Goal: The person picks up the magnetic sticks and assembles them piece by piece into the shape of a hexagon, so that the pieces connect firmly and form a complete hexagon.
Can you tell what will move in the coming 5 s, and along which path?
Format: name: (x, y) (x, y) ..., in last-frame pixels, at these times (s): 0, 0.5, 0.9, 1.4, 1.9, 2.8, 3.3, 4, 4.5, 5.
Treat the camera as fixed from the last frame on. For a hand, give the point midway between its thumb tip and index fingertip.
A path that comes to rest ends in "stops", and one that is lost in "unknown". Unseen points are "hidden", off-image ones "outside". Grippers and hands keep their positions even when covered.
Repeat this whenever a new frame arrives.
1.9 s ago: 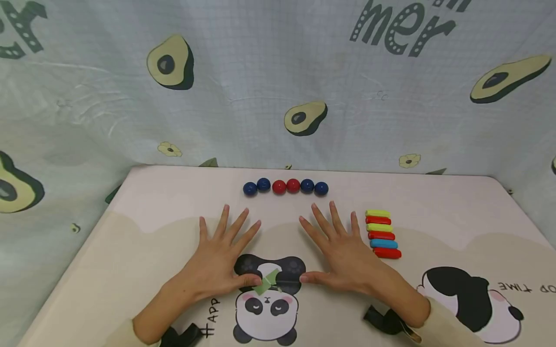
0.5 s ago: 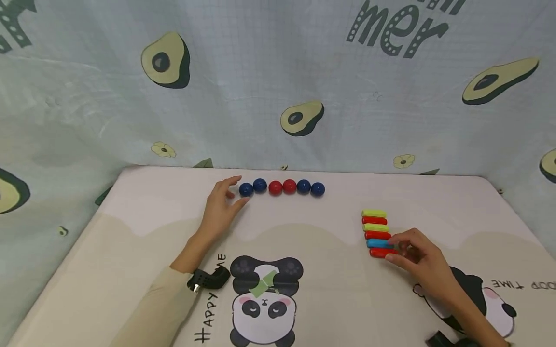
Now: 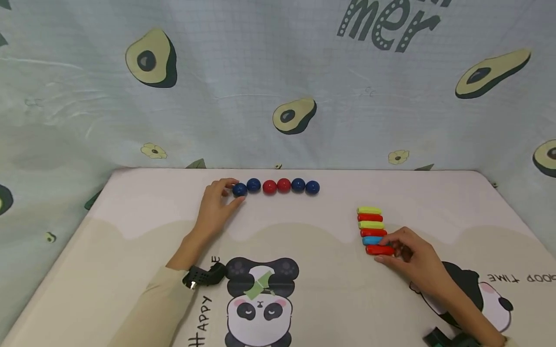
dark blue magnetic ball: (240, 190) (242, 194) (241, 195) (254, 209) (276, 246) (277, 256) (259, 255) stops
red magnetic stick: (381, 250) (380, 250) (380, 252) (366, 245) (324, 253) (300, 254) (283, 245) (277, 244) stops
dark blue magnetic ball: (312, 187) (312, 187) (312, 187) (312, 187) (312, 187) (312, 187) (312, 187) (312, 185) (314, 187) (310, 211)
left hand: (238, 190) (241, 194) (239, 194) (252, 209) (275, 244) (282, 252) (275, 245) stops
right hand: (377, 253) (376, 254) (377, 255) (362, 248) (318, 252) (295, 254) (291, 222) (303, 185) (306, 186) (304, 210)

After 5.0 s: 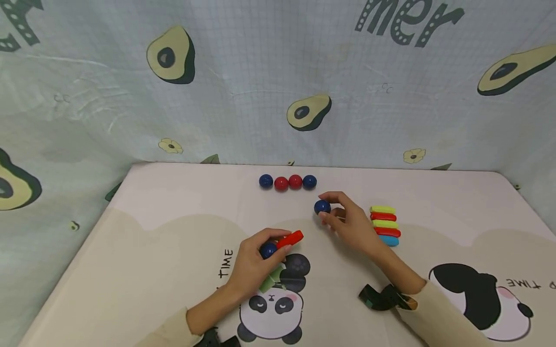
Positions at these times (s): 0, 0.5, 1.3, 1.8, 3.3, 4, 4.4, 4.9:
dark blue magnetic ball: (268, 251) (268, 252) (269, 253) (276, 279) (269, 285) stops
red magnetic stick: (290, 240) (289, 243) (289, 243) (290, 255) (277, 266) stops
dark blue magnetic ball: (322, 208) (314, 229) (309, 233) (301, 236) (286, 235) stops
light blue magnetic stick: (388, 241) (388, 241) (388, 241) (388, 241) (384, 239) (386, 243) (383, 244) (362, 235)
right hand: (317, 207) (310, 229) (306, 233) (299, 236) (383, 244) (385, 250) (381, 250) (362, 240)

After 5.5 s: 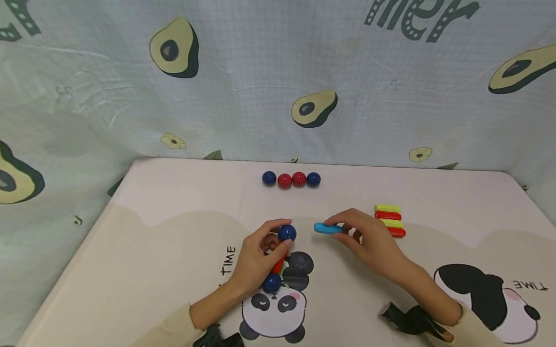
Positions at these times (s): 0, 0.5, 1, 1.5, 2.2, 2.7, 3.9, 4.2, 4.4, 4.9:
dark blue magnetic ball: (272, 283) (271, 283) (273, 289) (280, 298) stops
red magnetic stick: (279, 264) (278, 264) (278, 269) (278, 275) stops
dark blue magnetic ball: (287, 233) (287, 233) (284, 237) (272, 244) (268, 244) stops
light blue magnetic stick: (328, 228) (315, 232) (308, 235) (294, 233) (289, 231) stops
dark blue magnetic ball: (314, 179) (314, 179) (314, 179) (314, 179) (314, 179) (314, 179) (316, 203) (312, 214) (310, 214) (307, 217)
right hand: (327, 232) (311, 234) (305, 235) (291, 232) (311, 179) (308, 177) (309, 205) (304, 215) (302, 217) (299, 219)

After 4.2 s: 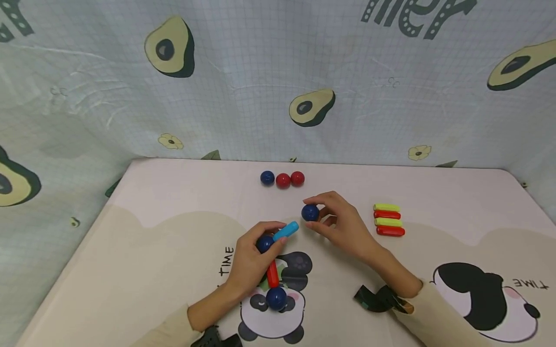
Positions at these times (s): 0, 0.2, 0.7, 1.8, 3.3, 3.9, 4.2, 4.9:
dark blue magnetic ball: (276, 299) (276, 299) (276, 298) (278, 300) (290, 324) stops
red magnetic stick: (273, 275) (273, 275) (273, 274) (273, 275) (275, 298) stops
dark blue magnetic ball: (265, 244) (265, 244) (265, 243) (265, 244) (262, 275) stops
light blue magnetic stick: (286, 231) (286, 231) (286, 231) (285, 231) (272, 258) stops
dark blue magnetic ball: (310, 213) (308, 214) (305, 216) (303, 218) (284, 230) stops
right hand: (303, 215) (300, 216) (297, 219) (296, 218) (373, 238) (398, 240) (393, 242) (388, 238)

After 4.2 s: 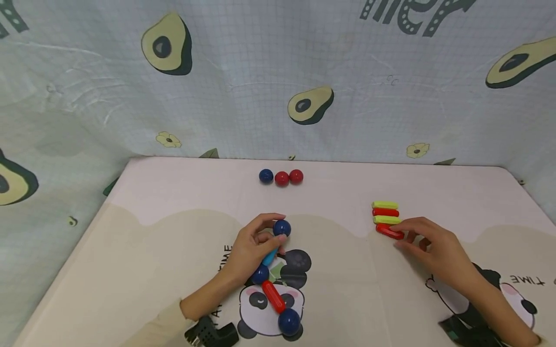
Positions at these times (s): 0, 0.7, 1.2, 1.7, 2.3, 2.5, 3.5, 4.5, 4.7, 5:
dark blue magnetic ball: (260, 274) (260, 275) (259, 275) (260, 275) (260, 275) (260, 275) (251, 285) stops
light blue magnetic stick: (270, 257) (270, 257) (270, 257) (270, 258) (270, 258) (269, 257) (256, 266) stops
dark blue magnetic ball: (281, 228) (282, 228) (282, 228) (282, 229) (282, 229) (280, 228) (256, 232) stops
red magnetic stick: (390, 231) (383, 231) (356, 225) (325, 224) (306, 228) (303, 227) (278, 222) stops
right hand: (392, 239) (386, 236) (359, 229) (328, 226) (309, 228) (306, 228) (284, 215) (292, 178) stops

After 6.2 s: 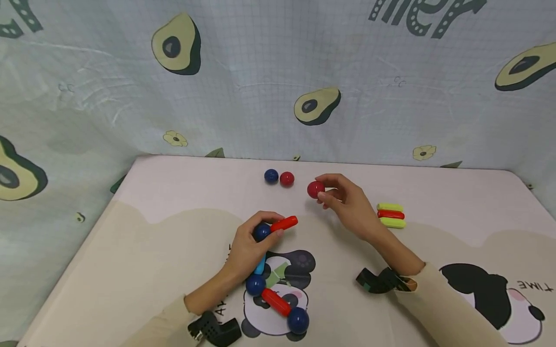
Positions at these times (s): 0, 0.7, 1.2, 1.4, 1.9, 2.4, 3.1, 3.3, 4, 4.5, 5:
dark blue magnetic ball: (298, 321) (298, 321) (298, 321) (301, 323) (313, 335) stops
red magnetic stick: (276, 302) (276, 301) (276, 302) (278, 305) (288, 324) (289, 328) stops
dark blue magnetic ball: (255, 284) (255, 284) (255, 285) (257, 289) (262, 310) (262, 315) stops
light blue magnetic stick: (261, 265) (260, 265) (261, 266) (260, 267) (262, 282) (262, 285) stops
dark blue magnetic ball: (261, 232) (262, 232) (262, 233) (262, 234) (264, 244) (263, 253) (262, 264) stops
red magnetic stick: (284, 224) (285, 223) (285, 225) (284, 227) (283, 237) (281, 240) stops
red magnetic ball: (315, 190) (309, 216) (306, 217) (305, 219) (299, 226) (297, 230) stops
right hand: (314, 189) (309, 215) (304, 216) (304, 217) (299, 223) (298, 228) (363, 225) (382, 230) (399, 233) (399, 232) (395, 232)

